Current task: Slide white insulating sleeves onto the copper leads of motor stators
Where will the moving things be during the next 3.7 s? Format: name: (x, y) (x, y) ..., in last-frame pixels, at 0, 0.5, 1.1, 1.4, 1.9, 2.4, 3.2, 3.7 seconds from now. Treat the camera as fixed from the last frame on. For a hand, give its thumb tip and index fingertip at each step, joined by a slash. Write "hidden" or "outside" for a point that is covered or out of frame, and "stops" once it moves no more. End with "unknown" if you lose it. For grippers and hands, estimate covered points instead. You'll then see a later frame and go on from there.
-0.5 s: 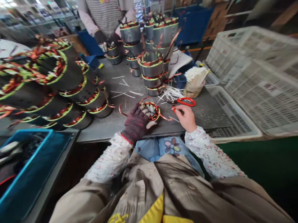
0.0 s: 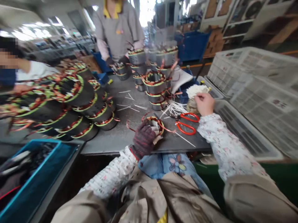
white insulating sleeve: (197, 95) (176, 122) (161, 133) (161, 133) (160, 133) (160, 133) (161, 134) (156, 127)
left hand: (160, 136)/(159, 134) (162, 134)/(159, 128) (159, 132)/(155, 118) (159, 131)/(160, 128) (159, 132)/(161, 128) (159, 132)/(161, 128) (160, 133)/(160, 131) (161, 137)/(162, 131)
right hand: (193, 95)/(195, 96) (184, 133)/(180, 134) (161, 132)/(162, 136) (162, 131)/(162, 136) (161, 132)/(163, 137) (161, 133)/(162, 138) (168, 133)/(171, 141) (156, 127)/(156, 128)

